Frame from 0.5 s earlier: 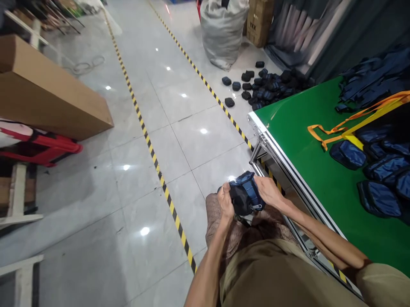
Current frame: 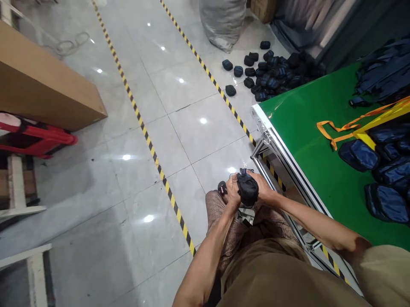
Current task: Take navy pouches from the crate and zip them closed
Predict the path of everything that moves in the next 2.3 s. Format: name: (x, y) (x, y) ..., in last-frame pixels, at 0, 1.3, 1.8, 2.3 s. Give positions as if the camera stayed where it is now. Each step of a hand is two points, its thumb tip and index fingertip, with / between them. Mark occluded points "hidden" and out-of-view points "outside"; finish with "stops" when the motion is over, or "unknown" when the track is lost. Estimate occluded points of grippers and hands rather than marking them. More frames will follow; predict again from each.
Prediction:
navy and black zip pouch: (247, 188) (248, 191) (243, 187) (249, 197)
left hand: (234, 172)/(238, 184) (236, 179)/(233, 189) (236, 185)/(239, 195) (238, 198)/(240, 204)
right hand: (243, 182)/(246, 184) (250, 178)/(249, 185) (252, 186)/(257, 194) unknown

